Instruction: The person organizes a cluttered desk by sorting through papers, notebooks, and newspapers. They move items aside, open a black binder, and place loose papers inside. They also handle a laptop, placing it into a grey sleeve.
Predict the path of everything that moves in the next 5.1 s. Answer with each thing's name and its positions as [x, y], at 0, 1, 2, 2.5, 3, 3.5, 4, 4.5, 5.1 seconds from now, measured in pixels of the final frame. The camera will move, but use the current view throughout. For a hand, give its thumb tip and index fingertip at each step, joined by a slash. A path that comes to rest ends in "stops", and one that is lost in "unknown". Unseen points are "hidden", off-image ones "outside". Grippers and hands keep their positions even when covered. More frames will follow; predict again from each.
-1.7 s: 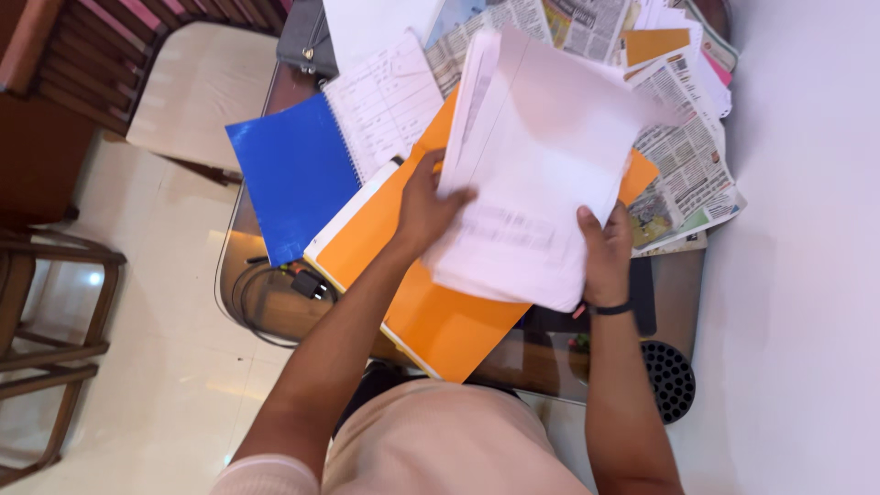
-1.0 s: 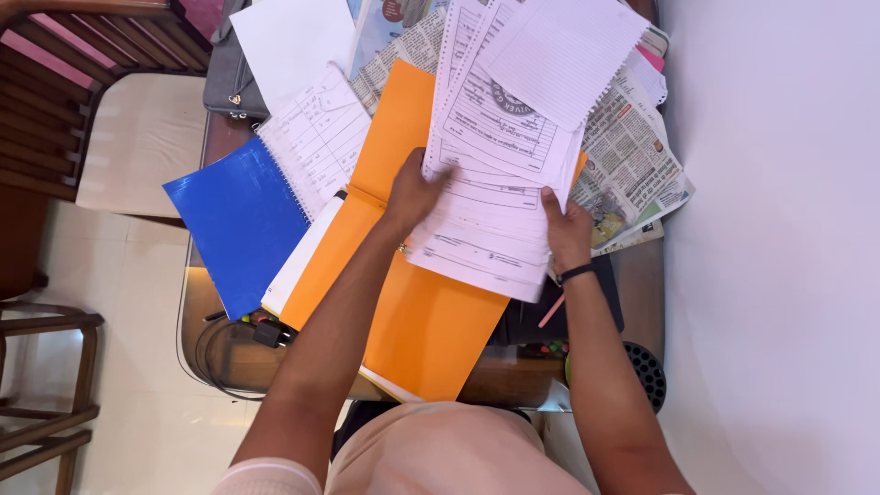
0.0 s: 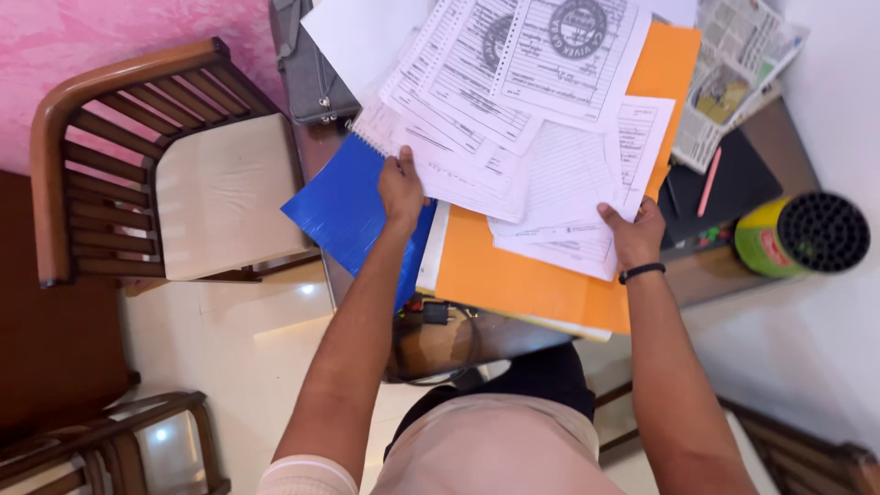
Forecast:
stack of printed white papers: [529, 117] [522, 167] stops
grey laptop sleeve: [308, 66] [308, 66] [282, 19] [291, 20] [276, 25] [257, 0] outside outside outside
left hand: [407, 145]/[413, 169] [291, 209]/[293, 204] [301, 77]/[290, 71] [296, 70]/[289, 85] [285, 142]/[291, 151] [267, 134]/[272, 130] [271, 143]/[271, 137] [260, 119]/[252, 117] [266, 124]/[258, 119]
right hand: [599, 206]/[617, 195] [435, 262]/[454, 247] [305, 138]/[318, 131] [322, 140]/[331, 147] [248, 142]/[257, 141] [253, 129]/[254, 116] [262, 126]/[263, 113] stops

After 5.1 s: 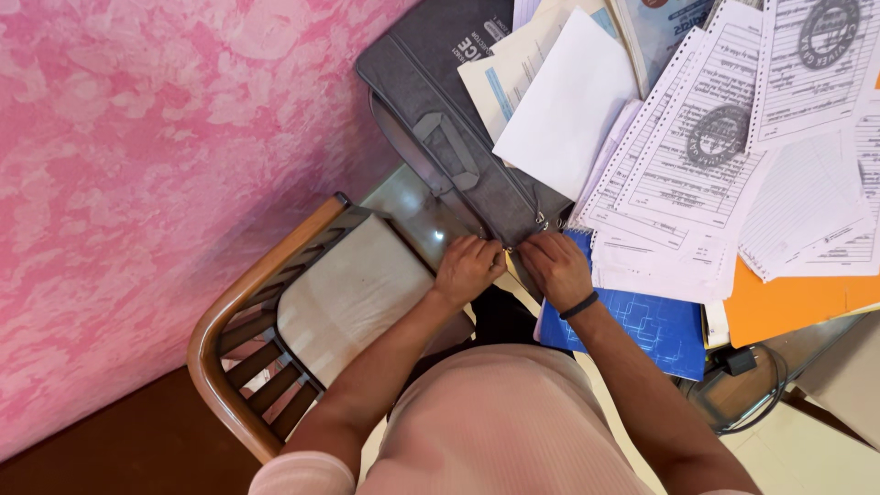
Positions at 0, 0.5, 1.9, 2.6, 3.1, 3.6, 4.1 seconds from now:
grey laptop sleeve: [461, 117] [452, 119] [452, 119] [445, 105] [439, 92] [436, 111] [417, 106]
left hand: [500, 253]/[493, 255] [504, 268]/[497, 257] [427, 181]/[419, 181] [350, 99]/[347, 102] [437, 154]/[438, 152] [454, 175]/[455, 171] [447, 186]/[441, 181]
right hand: [524, 258]/[522, 247] [518, 247]/[521, 244] [516, 237]/[529, 239] [489, 244]/[491, 220] [459, 187]/[462, 180] [476, 190]/[469, 169] [388, 161]/[372, 130]

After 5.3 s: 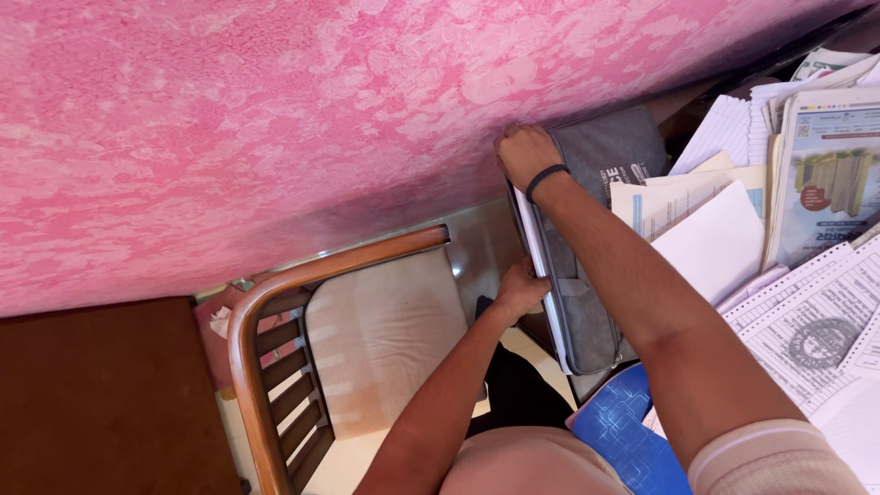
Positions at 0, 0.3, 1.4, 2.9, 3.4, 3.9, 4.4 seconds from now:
grey laptop sleeve: [598, 227] [603, 208] [596, 222] [615, 254] [624, 288] [634, 295] [616, 277]
white VAIO laptop: [540, 272] [543, 274] [531, 274] [523, 258] [537, 265] [554, 274] [553, 275]
left hand: [551, 280]/[547, 264] [548, 282]/[546, 266] [539, 284]/[536, 260] [532, 277]/[530, 263] [551, 277]/[540, 271] [569, 289]/[556, 279] [569, 291]/[555, 280]
right hand: [502, 158]/[505, 152] [502, 160]/[501, 145] [508, 136]/[506, 134] [558, 343]/[570, 294] [553, 413]/[571, 370] [557, 413]/[581, 390] [566, 429]/[564, 426]

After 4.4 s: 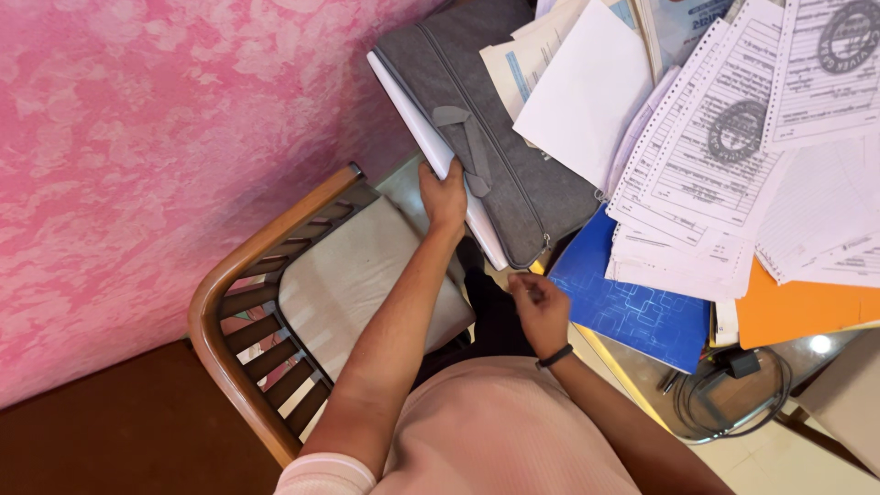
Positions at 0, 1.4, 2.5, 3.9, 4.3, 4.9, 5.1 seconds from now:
grey laptop sleeve: [488, 127] [490, 123] [487, 141] [454, 184] [463, 182] stops
white VAIO laptop: [437, 155] [441, 160] [436, 178] [404, 221] [394, 226] [409, 230] [418, 221]
left hand: [456, 160]/[445, 160] [458, 163]/[449, 165] [456, 184]/[441, 168] [419, 221]/[405, 204] [408, 231]/[393, 212] [430, 233]/[410, 221] [436, 225]/[418, 220]
right hand: [513, 280]/[515, 281] [512, 269]/[495, 270] [553, 227]/[529, 218] [329, 103]/[337, 96] [345, 82]/[371, 86] [324, 109]/[328, 118] [332, 100]/[334, 107]

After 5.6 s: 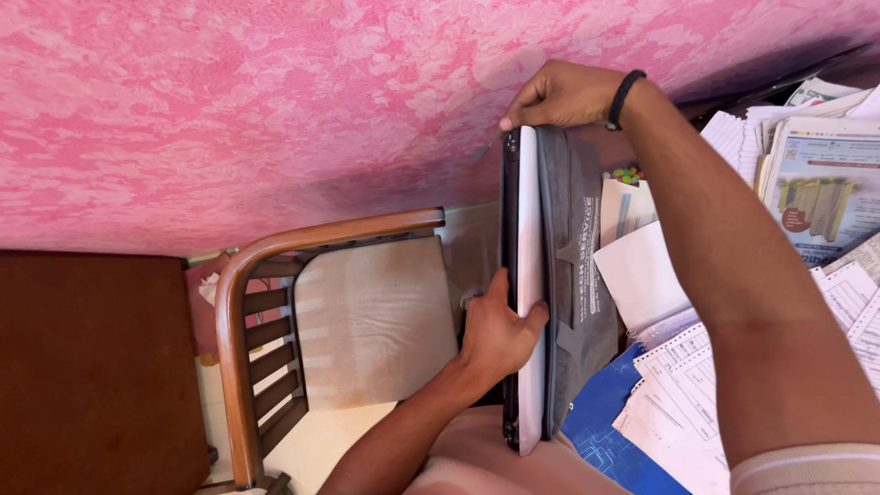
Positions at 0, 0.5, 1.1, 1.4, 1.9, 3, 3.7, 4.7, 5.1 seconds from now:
grey laptop sleeve: [577, 275] [583, 272] [577, 277] [574, 276] [576, 279] [574, 274] [572, 231] [582, 200] [590, 263]
white VAIO laptop: [525, 282] [538, 287] [529, 284] [521, 283] [521, 279] [524, 272] [460, 232] [377, 305] [534, 393]
left hand: [539, 304]/[521, 291] [548, 316]/[527, 301] [535, 306]/[516, 297] [531, 303]/[515, 290] [527, 297]/[507, 275] [520, 314]/[504, 291] [455, 272]/[442, 238] [354, 352]/[342, 299] [507, 471]/[506, 408]
right hand: [505, 129]/[509, 133] [521, 135]/[520, 131] [546, 104]/[554, 107] [546, 142]/[545, 123] [565, 155]/[550, 117] [575, 100]/[561, 108] [558, 355]/[548, 357] [562, 326]/[578, 323] [593, 423]/[589, 395]

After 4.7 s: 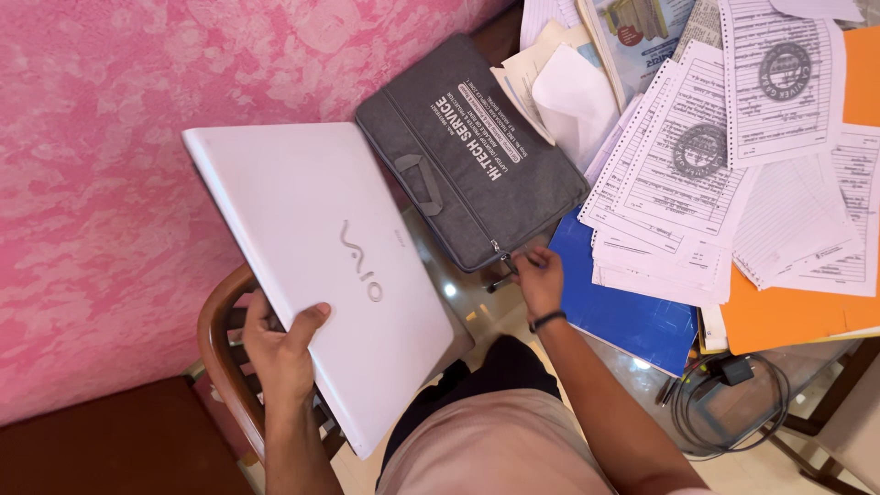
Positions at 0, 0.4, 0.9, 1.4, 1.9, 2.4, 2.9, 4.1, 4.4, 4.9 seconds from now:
grey laptop sleeve: [470, 151] [494, 185] stops
white VAIO laptop: [323, 268] [489, 286] [668, 329] [744, 317] [719, 342] [724, 307] [706, 269] [620, 269] [618, 274] [550, 118]
left hand: [321, 307]/[297, 278] [476, 332]/[457, 293] [658, 345]/[639, 311] [687, 310]/[661, 260] [643, 318]/[604, 292] [645, 293]/[601, 259] [722, 256]/[644, 231] [509, 241]/[503, 246] [505, 254]/[499, 255] [396, 148]/[393, 151]
right hand: [517, 254]/[532, 248] [563, 298]/[555, 283] [717, 345]/[690, 336] [792, 363]/[779, 329] [868, 374]/[861, 324] [859, 321]/[794, 315] [761, 261]/[747, 252] [777, 268]/[758, 265] [771, 292]/[762, 278] [710, 70]/[707, 54]

